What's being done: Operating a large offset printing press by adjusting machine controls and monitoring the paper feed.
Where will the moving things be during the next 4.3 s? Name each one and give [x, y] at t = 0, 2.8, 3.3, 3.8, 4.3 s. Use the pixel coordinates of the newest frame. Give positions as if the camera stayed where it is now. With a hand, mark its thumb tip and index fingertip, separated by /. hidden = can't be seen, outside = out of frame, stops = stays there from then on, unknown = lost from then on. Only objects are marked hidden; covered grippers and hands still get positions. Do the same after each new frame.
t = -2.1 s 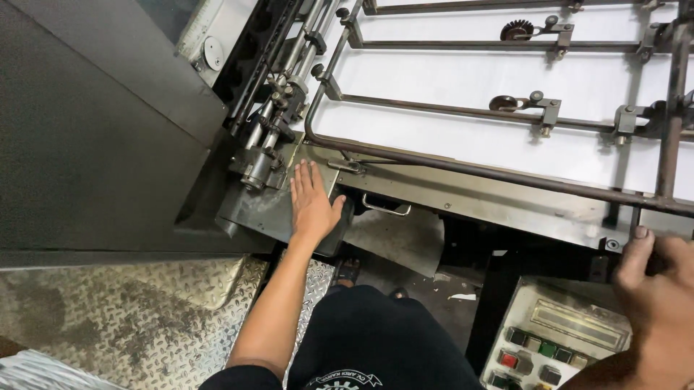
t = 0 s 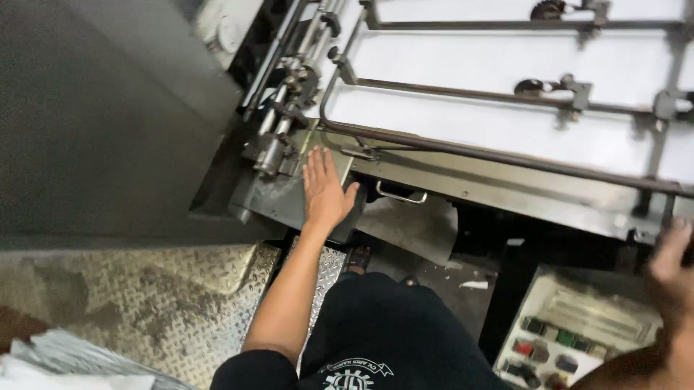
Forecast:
right hand: [676, 236]/[659, 246] outside outside outside outside

